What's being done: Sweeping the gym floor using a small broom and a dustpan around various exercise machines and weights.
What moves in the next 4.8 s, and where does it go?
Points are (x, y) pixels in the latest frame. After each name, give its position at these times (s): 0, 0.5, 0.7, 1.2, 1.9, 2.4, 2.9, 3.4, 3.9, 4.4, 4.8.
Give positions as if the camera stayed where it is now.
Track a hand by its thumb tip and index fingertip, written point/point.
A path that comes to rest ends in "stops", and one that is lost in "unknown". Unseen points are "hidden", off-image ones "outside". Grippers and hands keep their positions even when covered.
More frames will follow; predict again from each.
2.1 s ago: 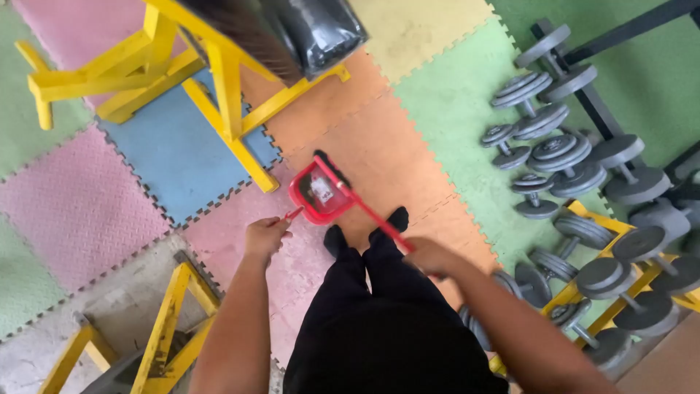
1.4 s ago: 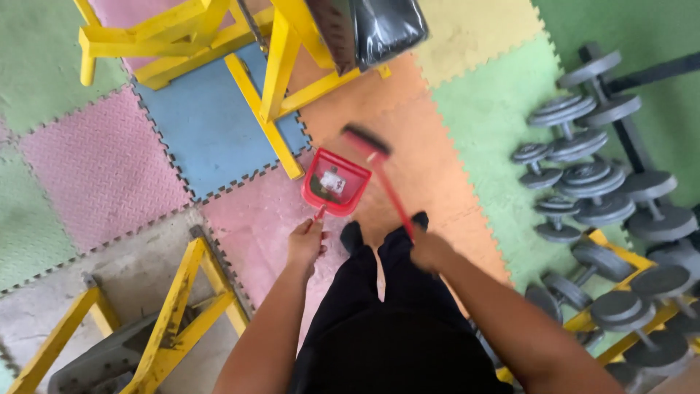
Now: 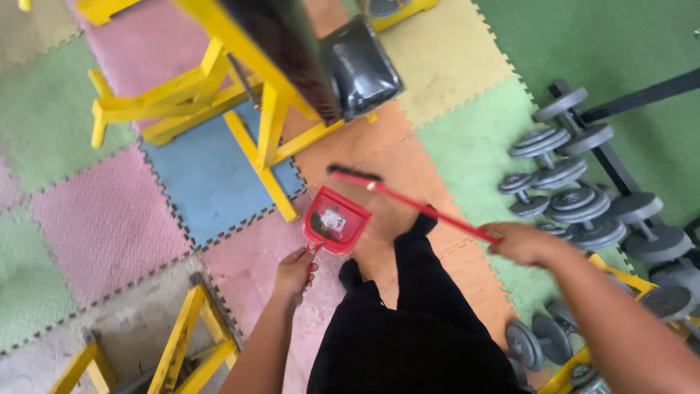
red long-handled dustpan: (335, 222) (415, 144) (422, 133) (463, 90) outside outside outside outside outside outside outside
small red broom with black bristles: (407, 200) (524, 108) (484, 139) (516, 94) outside (477, 14) outside outside outside outside outside
left hand: (311, 249)/(314, 249) (392, 165)/(393, 170) (415, 154)/(414, 158) (440, 116)/(434, 119) (443, 2)/(442, 8) outside outside outside outside outside outside
right hand: (489, 252)/(480, 228) (539, 151)/(544, 160) (504, 198)/(505, 198) (570, 165)/(568, 145) (606, 27)/(613, 17) (518, 58)/(509, 52) (609, 28)/(620, 16) (685, 24)/(690, 31) (592, 26)/(598, 28) outside outside

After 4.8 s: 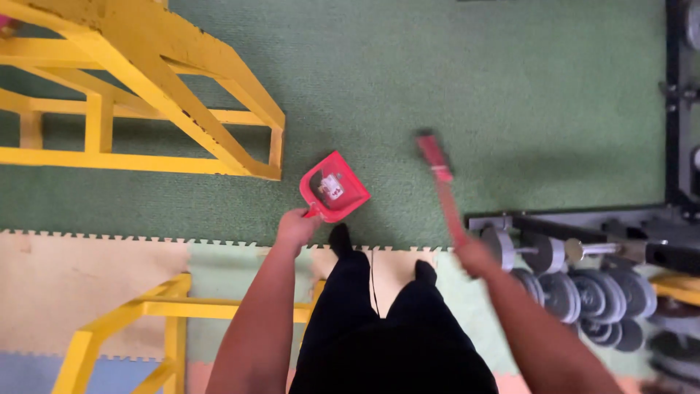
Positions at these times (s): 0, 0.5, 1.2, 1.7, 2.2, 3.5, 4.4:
red long-handled dustpan: (332, 189) (323, 180) (315, 178) (308, 180) (300, 182) (294, 179) (289, 179)
small red broom with black bristles: (447, 199) (435, 193) (426, 199) (350, 222) (397, 171) (356, 97) (353, 90)
left hand: (321, 216)/(315, 214) (295, 203)/(293, 206) (296, 201)/(292, 202) (283, 209)/(279, 206) (284, 218)/(283, 219) (281, 218)/(275, 220) (284, 220)/(282, 221)
right hand: (454, 251)/(457, 254) (480, 275)/(482, 257) (467, 276)/(471, 255) (414, 285)/(411, 266) (428, 230)/(430, 224) (424, 132)/(420, 118) (429, 120)/(417, 106)

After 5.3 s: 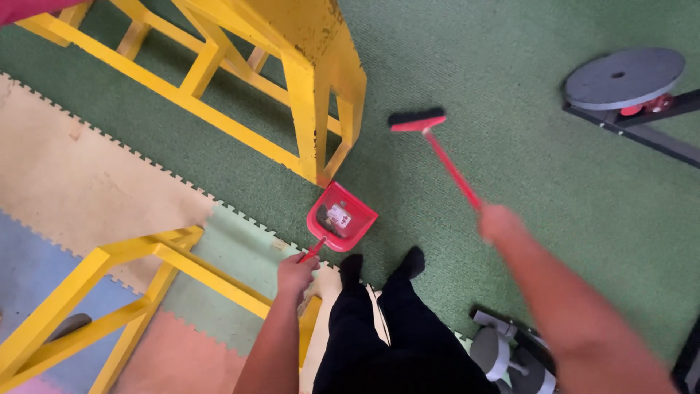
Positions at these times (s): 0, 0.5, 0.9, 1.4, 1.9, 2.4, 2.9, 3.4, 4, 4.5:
red long-handled dustpan: (340, 218) (338, 220) (339, 217) (333, 223) (332, 226) (330, 226) (383, 197) (450, 137) (531, 93) outside
small red broom with black bristles: (444, 158) (434, 186) (395, 209) (468, 222) (431, 252) (368, 261) (528, 244) (499, 204) (575, 194) (623, 184)
left hand: (316, 256)/(317, 260) (314, 256)/(309, 254) (315, 254)/(311, 252) (310, 262)/(309, 260) (300, 256)/(298, 253) (316, 258)/(314, 260) (343, 234)/(340, 229) (436, 165)/(427, 159) (481, 88)/(470, 84) (553, 2)/(547, 4)
right hand: (484, 218)/(484, 211) (512, 244)/(499, 221) (436, 256)/(439, 259) (507, 297)/(516, 278) (476, 330)/(480, 315) (413, 325)/(412, 314) (556, 334)/(554, 334) (503, 277)/(506, 270) (590, 304)/(599, 289) (588, 213)/(586, 220)

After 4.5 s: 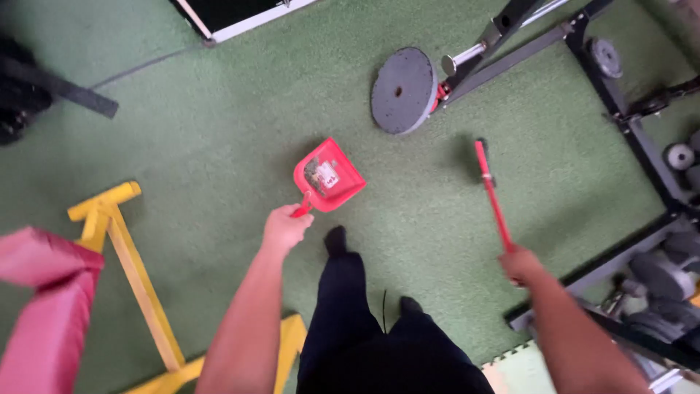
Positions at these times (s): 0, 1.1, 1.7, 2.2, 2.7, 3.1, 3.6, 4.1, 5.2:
red long-handled dustpan: (328, 176) (311, 141) (307, 125) (306, 125) (279, 109) (256, 87) (251, 83) (244, 78) (230, 28)
small red broom with black bristles: (494, 204) (362, 188) (353, 152) (352, 138) (425, 170) (317, 153) (371, 170) (286, 104) (344, 43)
left hand: (311, 216)/(308, 210) (296, 167)/(292, 164) (291, 145)/(290, 148) (287, 140)/(285, 145) (234, 114)/(237, 114) (231, 111)/(232, 107) (232, 103)/(232, 101) (201, 99)/(206, 99) (225, 46)/(223, 52)
right hand: (499, 257)/(504, 255) (400, 260)/(402, 238) (387, 196)/(384, 181) (392, 185)/(391, 169) (464, 231)/(470, 221) (312, 206)/(324, 194) (374, 215)/(381, 218) (293, 159)/(305, 154) (388, 76)/(391, 64)

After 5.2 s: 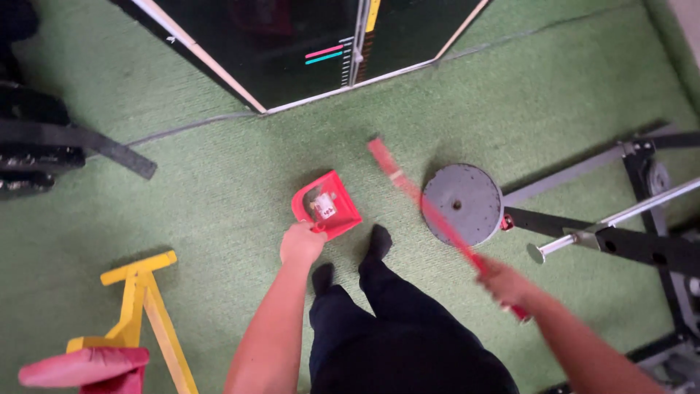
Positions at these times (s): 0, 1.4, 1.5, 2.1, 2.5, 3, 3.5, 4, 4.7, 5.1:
red long-handled dustpan: (326, 207) (251, 227) (245, 229) (211, 241) (187, 255) (160, 226) (153, 168) (141, 152) (106, 140) (95, 136)
small red broom with black bristles: (433, 214) (390, 180) (344, 221) (375, 191) (267, 265) (379, 174) (302, 163) (326, 141) (188, 190) (286, 155)
left hand: (323, 234)/(315, 228) (236, 274)/(233, 268) (236, 273)/(232, 269) (184, 298)/(182, 291) (189, 294)/(186, 288) (157, 268)/(153, 260) (159, 191)/(153, 186) (142, 176)/(136, 169) (101, 169)/(106, 167) (94, 174)/(99, 167)
right hand: (483, 283)/(480, 253) (397, 236)/(399, 228) (378, 270)/(377, 255) (409, 238)/(406, 227) (312, 301)/(305, 273) (421, 215)/(417, 204) (331, 207)/(331, 196) (400, 181)/(392, 160) (227, 232)/(227, 211) (320, 212)/(327, 184)

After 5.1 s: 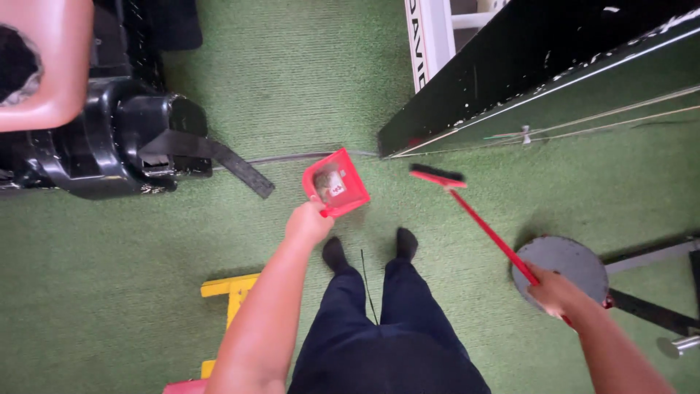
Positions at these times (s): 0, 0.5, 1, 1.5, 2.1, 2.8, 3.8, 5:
red long-handled dustpan: (335, 184) (328, 183) (327, 182) (329, 181) (321, 184) (304, 193) (276, 227) (219, 261)
small red broom with black bristles: (481, 223) (384, 231) (446, 227) (464, 237) (385, 221) (366, 200) (350, 177) (336, 238)
left hand: (331, 220)/(327, 211) (318, 217)/(314, 206) (323, 210)/(317, 202) (327, 209)/(320, 201) (296, 225)/(292, 216) (305, 234)/(296, 226) (271, 291)/(266, 285) (217, 310)/(209, 298)
right hand: (529, 289)/(527, 261) (426, 297)/(423, 269) (450, 274)/(450, 273) (493, 297)/(498, 273) (431, 275)/(429, 250) (418, 239)/(408, 216) (414, 192)/(400, 170) (359, 286)/(358, 274)

